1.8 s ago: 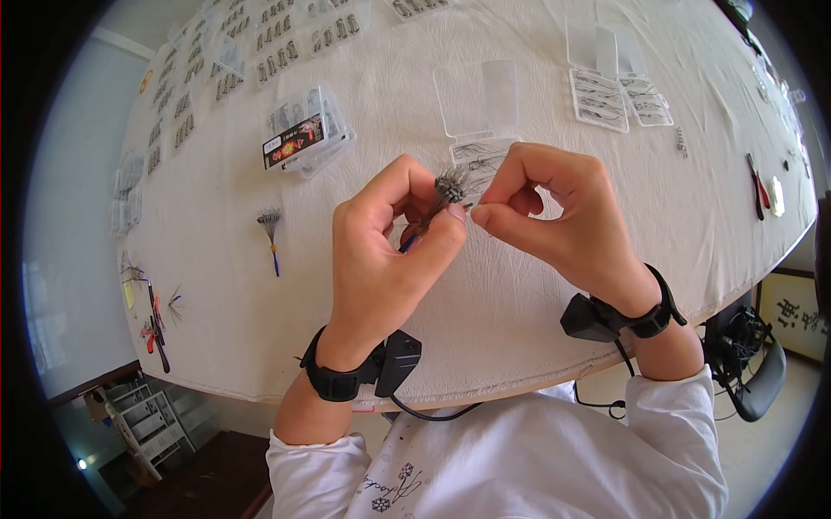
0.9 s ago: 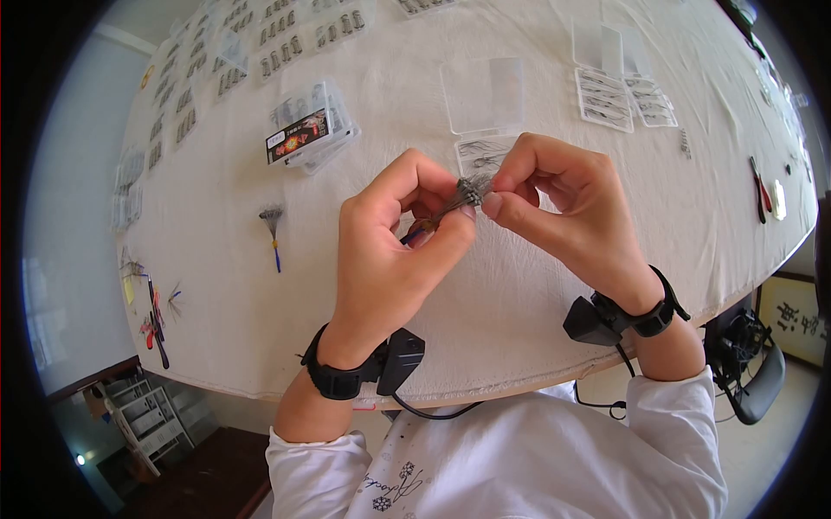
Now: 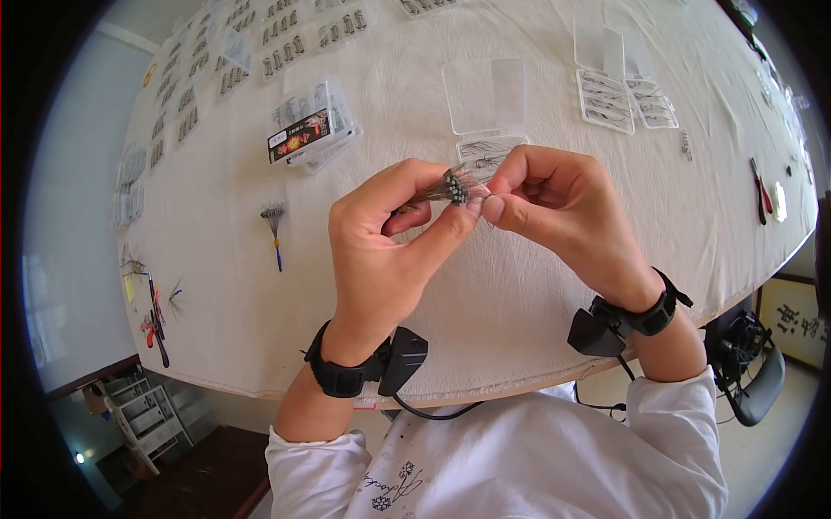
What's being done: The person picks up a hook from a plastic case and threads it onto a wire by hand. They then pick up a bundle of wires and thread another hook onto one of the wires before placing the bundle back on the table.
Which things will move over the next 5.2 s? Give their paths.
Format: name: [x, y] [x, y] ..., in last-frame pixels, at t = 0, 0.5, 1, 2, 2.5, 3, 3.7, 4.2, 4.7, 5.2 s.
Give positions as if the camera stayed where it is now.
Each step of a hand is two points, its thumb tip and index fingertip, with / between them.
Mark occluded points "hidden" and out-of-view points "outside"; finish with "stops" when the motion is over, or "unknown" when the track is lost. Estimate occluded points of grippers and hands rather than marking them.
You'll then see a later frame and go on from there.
small thin metal hook: [485, 209] [488, 198] [488, 191] [495, 186] [489, 192] [490, 196] [488, 196] [487, 199] [489, 200] [481, 207]
right hand: [481, 201]/[489, 206] [494, 194]/[491, 204] [498, 189]/[501, 196] [504, 182]/[508, 185] [498, 191]/[504, 189] [510, 195]/[509, 189] [506, 196]/[508, 188] [500, 199]/[506, 193] stops

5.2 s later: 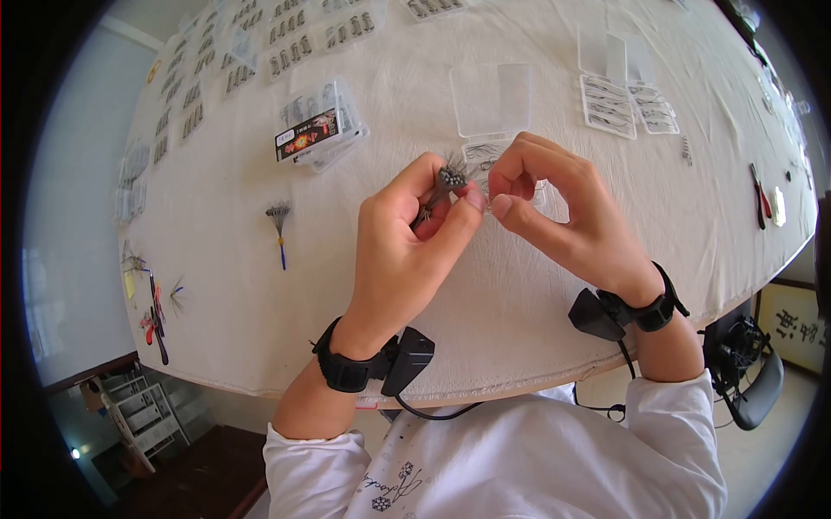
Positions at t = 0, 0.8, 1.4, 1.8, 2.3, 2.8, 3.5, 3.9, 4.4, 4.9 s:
wire bundle with gray beads and blue stem: [439, 192] [448, 195] [424, 183] [430, 185] [425, 182] [427, 189] [411, 183] [417, 185] [416, 185] [426, 189]
small thin metal hook: [488, 208] [502, 186] [512, 170] [491, 195] [488, 192] [497, 184] [489, 198] [489, 198] [491, 194] [503, 197]
left hand: [472, 194]/[463, 203] [481, 192]/[485, 194] [464, 175]/[476, 183] [484, 194]/[468, 194] [475, 183]/[467, 188] [493, 204]/[480, 184] [466, 192]/[458, 177] [475, 195]/[463, 179] [474, 196]/[464, 178] [474, 205]/[472, 185]
right hand: [502, 198]/[507, 193] [507, 192]/[502, 196] [523, 169]/[516, 177] [501, 194]/[495, 195] [498, 192]/[497, 194] [524, 161]/[509, 171] [516, 160]/[503, 153] [508, 195]/[505, 181] [505, 195]/[504, 186] [511, 200]/[510, 194]

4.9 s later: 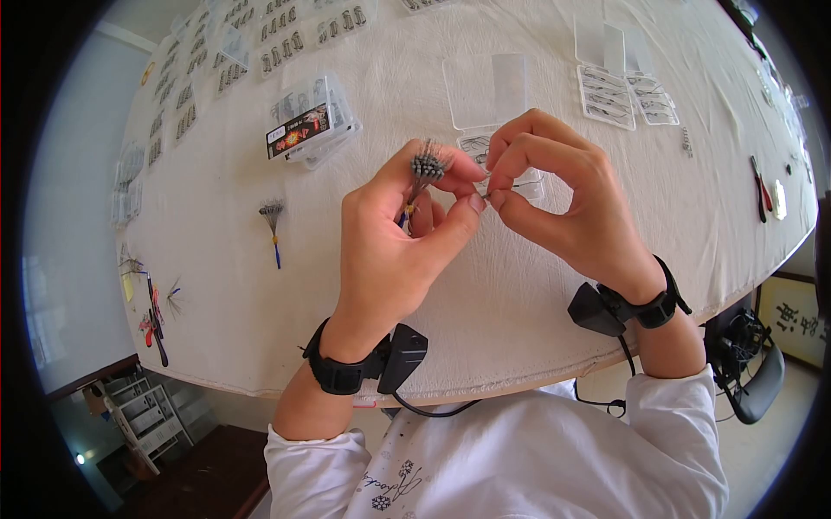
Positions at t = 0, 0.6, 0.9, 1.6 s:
wire bundle with gray beads and blue stem: [418, 184] [391, 175] [395, 174] [411, 178]
small thin metal hook: [499, 191] [478, 179] [483, 177] [489, 189]
left hand: [468, 199]/[466, 179] [455, 184]/[442, 161] [459, 186]/[445, 162] [471, 192]/[463, 166]
right hand: [507, 194]/[505, 187] [517, 157]/[501, 162] [521, 153]/[520, 161] [508, 188]/[508, 173]

